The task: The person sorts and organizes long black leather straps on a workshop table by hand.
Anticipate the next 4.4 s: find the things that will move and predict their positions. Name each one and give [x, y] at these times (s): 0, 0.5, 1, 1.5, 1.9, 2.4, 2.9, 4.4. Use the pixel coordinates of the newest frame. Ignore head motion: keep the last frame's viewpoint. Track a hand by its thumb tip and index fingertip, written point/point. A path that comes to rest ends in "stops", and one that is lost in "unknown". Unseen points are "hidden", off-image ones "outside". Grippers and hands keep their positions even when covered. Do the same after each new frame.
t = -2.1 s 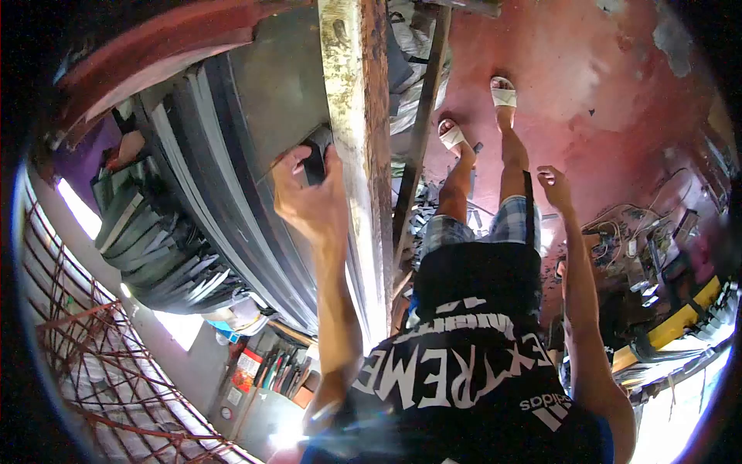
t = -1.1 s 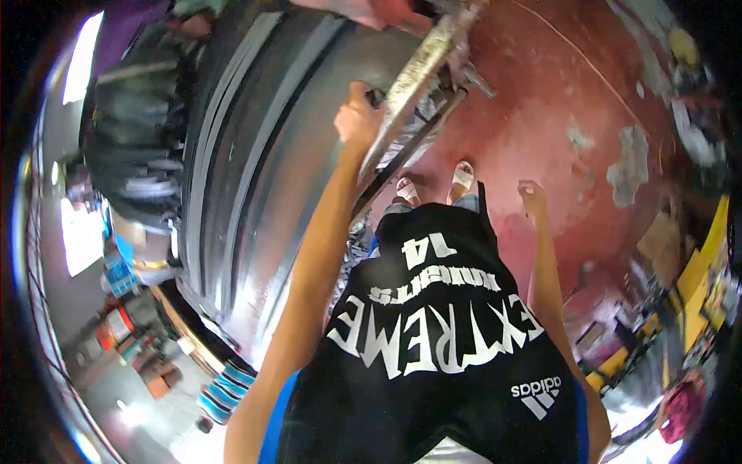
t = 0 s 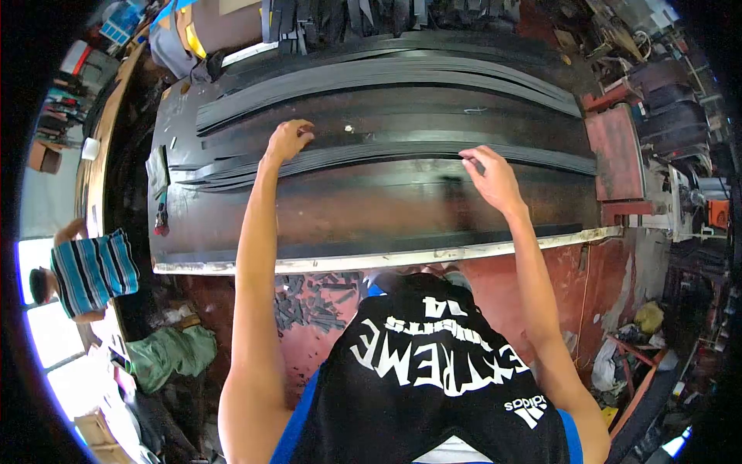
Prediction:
stack of long black leather straps: [383, 245] [383, 245] [383, 245] [383, 245] [401, 251] [403, 253] [378, 255] [440, 257]
black template strap marked XL: hidden hidden hidden [422, 235] [427, 242] [429, 244] [390, 243] [450, 244]
fanned bundle of long black leather straps: [377, 152] [392, 152] [410, 144] [395, 142] stops
left hand: [306, 129]/[305, 122] [316, 146]/[315, 136] [251, 172]/[243, 158] [168, 257]/[165, 240] [184, 289]/[184, 272] [195, 287]/[194, 271] [208, 276]/[204, 259] [439, 247]/[456, 225]
right hand: [466, 162]/[465, 155] [461, 144]/[461, 128] [497, 145]/[502, 127] [562, 211]/[554, 189] [540, 244]/[534, 224] stops

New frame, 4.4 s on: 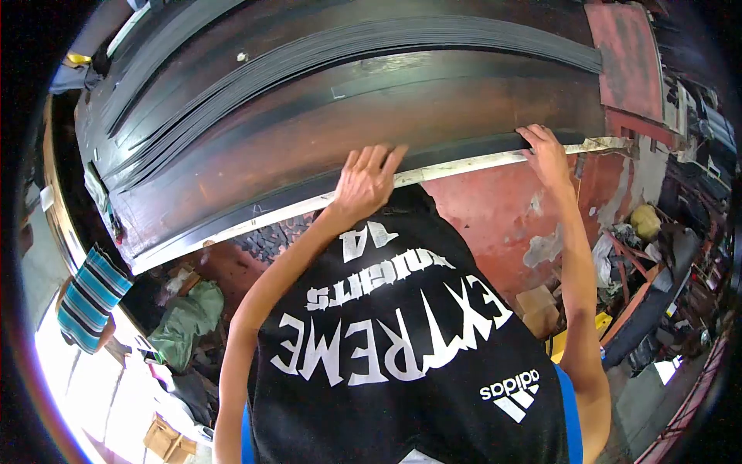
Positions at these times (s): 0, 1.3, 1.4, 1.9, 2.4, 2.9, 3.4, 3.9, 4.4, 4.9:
stack of long black leather straps: [406, 161] [342, 168] [329, 169] [311, 151] [313, 140] [273, 166] [259, 169] [223, 181] [213, 180] [203, 200]
black template strap marked XL: [406, 159] [320, 181] [305, 185] [272, 182] [282, 165] [223, 213] [212, 211] [182, 226] [181, 223] [167, 251]
left hand: [386, 174]/[402, 146] [235, 232]/[221, 194] [215, 236]/[206, 210] [216, 216]/[217, 211] [177, 243]/[171, 227] [158, 247]/[155, 235] [151, 251]/[147, 240] [143, 253]/[142, 246] [145, 252]/[142, 243] [129, 266]/[119, 257]
right hand: [526, 150]/[520, 129] [504, 154]/[493, 129] [499, 152]/[489, 126] [310, 197]/[301, 176] [311, 194]/[303, 174] [224, 230]/[209, 214] [227, 224]/[217, 210] [176, 247]/[168, 233] [175, 248]/[168, 234] [150, 256]/[143, 242]

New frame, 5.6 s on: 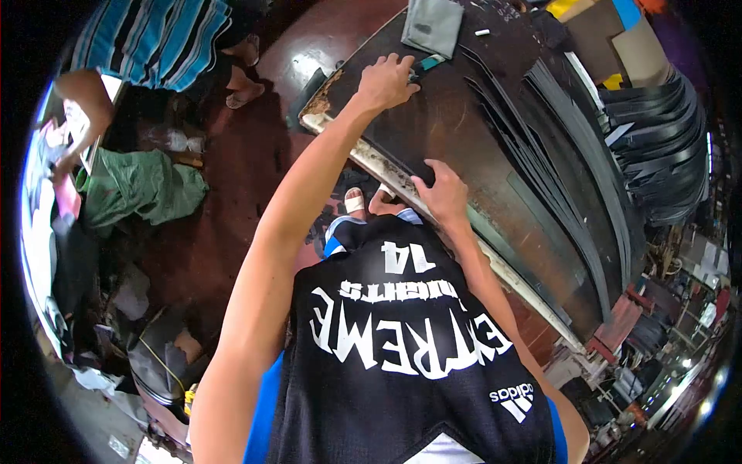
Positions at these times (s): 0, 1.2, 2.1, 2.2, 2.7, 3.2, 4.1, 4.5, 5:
stack of long black leather straps: [479, 223] [476, 208] [472, 202] [472, 203] [470, 202] [469, 191] [470, 190] [471, 198] [469, 200]
black template strap marked XL: [479, 220] [476, 206] [472, 200] [472, 201] [470, 200] [469, 189] [470, 188] [470, 196] [469, 198]
red and teal utility knife: [420, 67] [378, 186] [397, 178] [398, 177] [403, 169] [403, 165] [388, 183] [398, 169] [396, 172]
left hand: [414, 83]/[411, 60] [380, 194]/[385, 168] [393, 190]/[400, 163] [396, 190]/[402, 161] [404, 191]/[406, 155] [414, 190]/[404, 155] [381, 204]/[395, 169] [392, 195]/[403, 159] [394, 193]/[402, 162]
right hand: [416, 178]/[428, 161] [413, 174]/[417, 161] [410, 177]/[414, 160] stops

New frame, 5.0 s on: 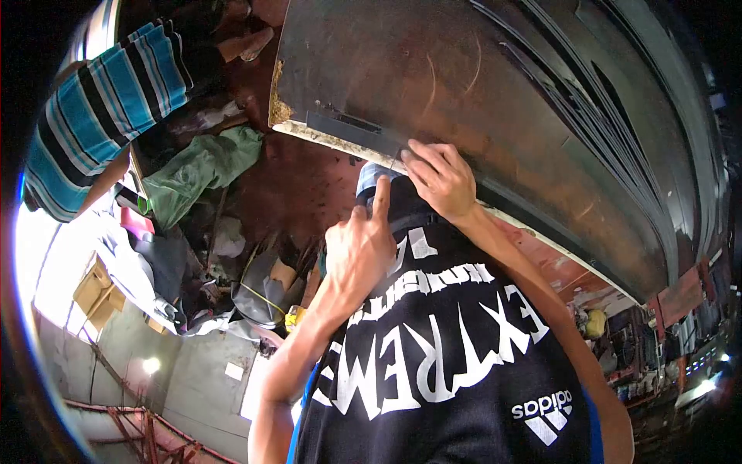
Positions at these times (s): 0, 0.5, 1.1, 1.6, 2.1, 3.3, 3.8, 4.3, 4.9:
stack of long black leather straps: [490, 197] [486, 157] [423, 232] [470, 179] [314, 272] [337, 245] [420, 209] [381, 227] [340, 282]
red and teal utility knife: [387, 175] [392, 152] [369, 185] [383, 170] [372, 171] [372, 170] [380, 161] [371, 174] [371, 176]
left hand: [377, 222]/[382, 176] [384, 211]/[387, 159] [373, 223]/[376, 180] [379, 226]/[378, 176] [383, 211]/[383, 170] [382, 211]/[384, 168] [391, 212]/[379, 162] [384, 223]/[379, 171] [384, 213]/[384, 168]

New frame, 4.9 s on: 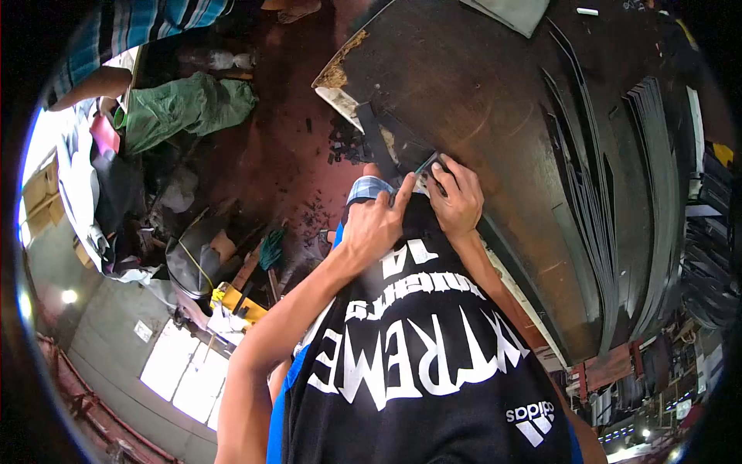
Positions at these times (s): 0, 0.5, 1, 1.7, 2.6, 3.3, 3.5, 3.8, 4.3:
stack of long black leather straps: [493, 240] [423, 307] [382, 342] [392, 355] [522, 330] [571, 411] [571, 411] [571, 411] [567, 391]
black template strap marked XL: [493, 238] [490, 247] [482, 257] [477, 298] [518, 248] [540, 308] [552, 304] [554, 295] [489, 172]
red and teal utility knife: [416, 173] [405, 182] [373, 155] [329, 141] [419, 78] [471, 164] stops
left hand: [392, 213]/[413, 172] [390, 206]/[400, 176] [367, 149]/[396, 134] [327, 150]/[342, 125] [406, 87]/[410, 54] [474, 228]/[493, 217] [441, 179]/[462, 163] [499, 213]/[516, 202] [498, 259]/[516, 248]
right hand: [432, 177]/[435, 166] [432, 177]/[435, 166] [431, 176]/[441, 164] [431, 200]/[451, 174] [540, 331]/[554, 326] [550, 339]/[560, 335] [555, 329]/[565, 324] [563, 334]/[573, 329] [541, 325]/[555, 320]

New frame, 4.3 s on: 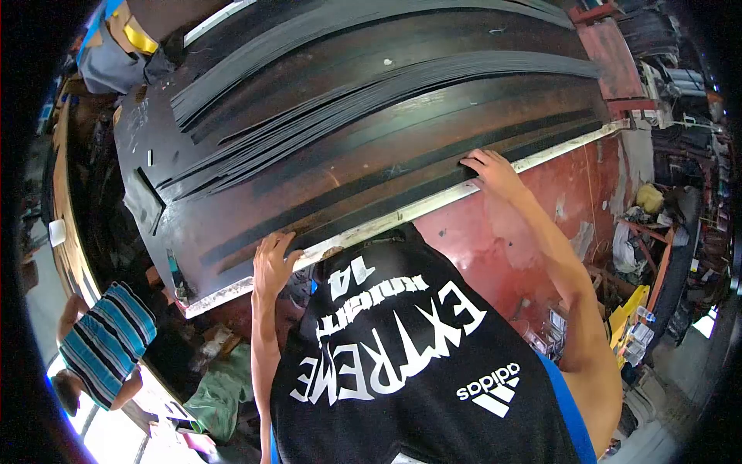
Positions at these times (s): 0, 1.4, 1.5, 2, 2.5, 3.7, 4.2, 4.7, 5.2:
stack of long black leather straps: [394, 203] [568, 125] [591, 98] outside outside outside outside outside [370, 5]
left hand: [298, 254]/[290, 234] [292, 274]/[281, 254] [283, 281]/[270, 259] [221, 159]/[208, 143] [230, 145]/[219, 131] [263, 91]/[251, 80] [270, 82]/[258, 73] [275, 83]/[262, 68] [268, 85]/[252, 69]
right hand: [472, 183]/[464, 162] [576, 147]/[574, 132] [587, 139]/[586, 123] [542, 44]/[539, 28] [533, 51]/[526, 35] [536, 33]/[532, 16] [539, 38]/[539, 23] [536, 35]/[538, 24] [527, 26]/[534, 14]

